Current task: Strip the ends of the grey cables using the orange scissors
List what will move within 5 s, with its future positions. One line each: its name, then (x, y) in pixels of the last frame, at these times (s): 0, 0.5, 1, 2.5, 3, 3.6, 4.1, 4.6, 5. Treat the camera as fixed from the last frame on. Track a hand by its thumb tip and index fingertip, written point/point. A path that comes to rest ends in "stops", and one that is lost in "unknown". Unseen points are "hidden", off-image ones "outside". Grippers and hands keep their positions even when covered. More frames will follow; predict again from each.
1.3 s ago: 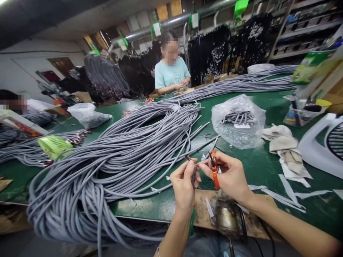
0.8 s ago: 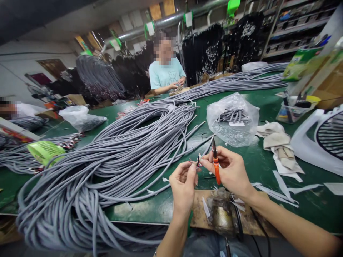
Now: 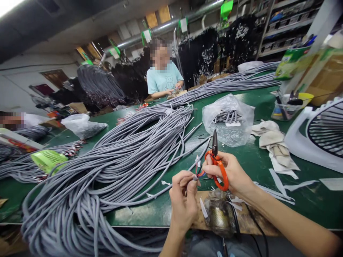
orange scissors: (217, 162) (213, 171) (212, 172) (207, 184) (204, 187) (226, 156) (231, 161) stops
grey cable: (193, 180) (195, 181) (193, 181) (179, 185) (179, 185) (151, 226) (167, 253) outside hidden
grey cable: (163, 191) (163, 191) (163, 191) (163, 191) (163, 191) (163, 191) (163, 191) (162, 197) (174, 201)
thin metal pick: hidden hidden hidden hidden hidden (214, 177) (208, 182) (200, 188) (192, 195)
left hand: (192, 182)/(191, 175) (193, 181)/(197, 182) (191, 184)/(198, 183) (179, 187)/(181, 196) (180, 186)/(180, 197) (153, 221)/(152, 213) (166, 252)/(171, 239) (145, 209)/(146, 208) (181, 210)/(180, 191)
right hand: (202, 167)/(211, 167) (201, 176)/(206, 173) (202, 178)/(207, 176) (200, 183)/(203, 178) (205, 183)/(205, 188) (229, 157)/(233, 161) (206, 176)/(206, 179) (195, 167)/(193, 160) (183, 190)/(175, 167)

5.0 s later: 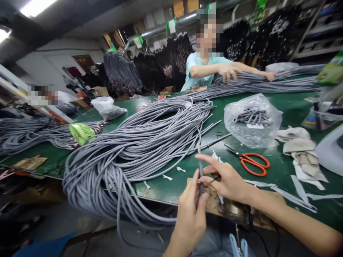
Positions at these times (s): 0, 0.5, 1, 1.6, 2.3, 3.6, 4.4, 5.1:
grey cable: (201, 178) (218, 169) (212, 159) (211, 154) (214, 162) (211, 157) (223, 161) (218, 156)
thin metal pick: (212, 180) (230, 158) (222, 166) (225, 166) (229, 166) hidden hidden (228, 156)
left hand: (200, 191)/(199, 175) (216, 170)/(218, 165) (212, 165)/(210, 159) (211, 159)/(210, 156) (214, 165)/(216, 162) (211, 162)/(211, 161) (217, 162)/(216, 176) (213, 160)/(215, 163)
right hand: (204, 174)/(199, 153) (217, 159)/(217, 158) (217, 164)/(221, 176) (222, 170)/(223, 181) (220, 160)/(224, 175) (221, 165)/(220, 173) (221, 163)/(214, 155) (219, 152)/(220, 156)

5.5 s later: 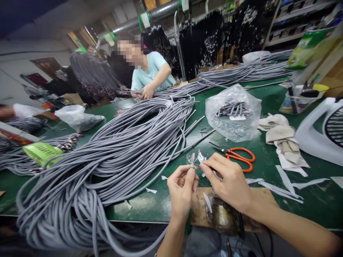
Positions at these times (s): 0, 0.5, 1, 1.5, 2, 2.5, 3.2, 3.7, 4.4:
grey cable: (192, 168) (198, 171) (195, 169) (198, 178) (196, 180) (200, 172) (199, 174) (195, 174) (192, 172)
thin metal pick: (211, 170) (213, 168) (216, 166) (220, 163) (221, 157) (218, 163) (219, 164) (217, 167) (214, 165)
left hand: (194, 168)/(197, 169) (199, 174)/(204, 180) (197, 171)/(201, 173) (201, 165)/(204, 171) (203, 177)/(192, 163) (201, 176)/(207, 171) (199, 174)/(205, 170) (199, 175)/(201, 168) (193, 175)/(194, 166)
right hand: (204, 167)/(200, 171) (203, 163)/(205, 175) (208, 150)/(209, 158) (207, 165)/(206, 168) (209, 159)/(211, 166) (205, 165)/(215, 176) (201, 167)/(205, 172) stops

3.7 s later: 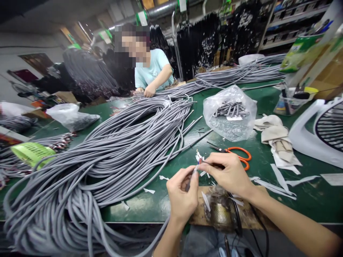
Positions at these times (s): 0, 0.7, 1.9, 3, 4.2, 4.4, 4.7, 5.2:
orange scissors: (234, 153) (234, 153) (207, 181) (210, 163) (221, 158) (227, 155) (235, 153) (235, 153)
grey cable: (193, 173) (191, 171) (181, 182) (186, 170) (163, 203) (166, 229) (174, 236) (174, 236)
grey cable: hidden hidden (160, 169) (160, 169) (160, 169) (160, 169) (154, 181) (188, 198)
thin metal pick: (215, 166) (212, 165) hidden hidden (199, 169) (199, 169) (199, 173) (202, 167)
left hand: (197, 174)/(200, 167) (192, 174)/(192, 165) (183, 183)/(192, 190) (187, 168)/(190, 167) (163, 201)/(171, 197) (166, 227)/(172, 230) (155, 183)/(154, 179) outside/(132, 252)
right hand: (200, 165)/(203, 173) (199, 164)/(205, 173) (197, 183)/(206, 180) (196, 168)/(204, 164) (220, 158)/(224, 161) (228, 155)/(227, 156) (206, 171)/(208, 175) (201, 169)/(200, 169)

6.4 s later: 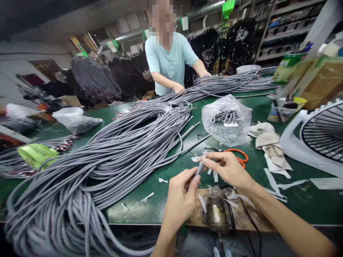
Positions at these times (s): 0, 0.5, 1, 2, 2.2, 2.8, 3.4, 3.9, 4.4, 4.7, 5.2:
grey cable: (198, 171) (195, 171) (185, 166) (189, 175) (190, 176) (186, 174) (183, 165) (183, 170) (187, 166) (181, 163) (184, 164)
thin metal pick: (215, 161) (207, 165) (200, 170) (207, 173) (206, 177) (209, 173) (201, 166) (204, 174) (206, 163) (208, 150) (206, 168)
left hand: (201, 178)/(204, 170) (199, 178)/(202, 170) (188, 173)/(189, 165) (195, 176)/(196, 168) (197, 177)/(199, 173) (193, 174)/(196, 167) (186, 169)/(188, 166) (187, 169)/(190, 165) (192, 169)/(194, 167) (184, 166)/(189, 168) (188, 166)/(192, 166)
right hand: (202, 161)/(199, 166) (195, 170)/(198, 171) (198, 168)/(202, 179) (196, 170)/(199, 182) (200, 174)/(201, 184) (200, 173)/(199, 182) (198, 165)/(198, 168) (193, 179)/(194, 188) (195, 163)/(193, 167) (207, 154)/(204, 157) (197, 165)/(198, 173)

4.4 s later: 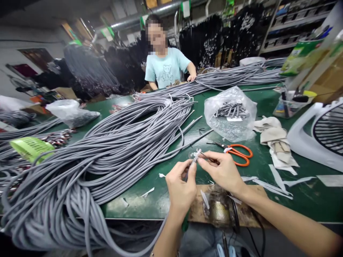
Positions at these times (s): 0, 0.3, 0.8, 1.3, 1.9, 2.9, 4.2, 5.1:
grey cable: (191, 163) (185, 160) (189, 161) (195, 166) (192, 166) (200, 166) (196, 166) (194, 162)
thin metal pick: (209, 158) (213, 145) (210, 164) (211, 164) (210, 148) (218, 160) (220, 154) (217, 164)
left hand: (195, 165)/(196, 163) (186, 161)/(192, 164) (190, 162)/(195, 162) (194, 167)/(201, 167) (197, 164)/(202, 165) (202, 168)/(197, 153) (202, 167)/(196, 151) (195, 156)/(198, 166)
right hand: (198, 159)/(195, 162) (211, 149)/(207, 153) (201, 161)/(201, 170) (199, 160)/(200, 171) (211, 144)/(206, 154) (204, 159)/(204, 169) (204, 161)/(199, 152) (203, 164)/(203, 155)

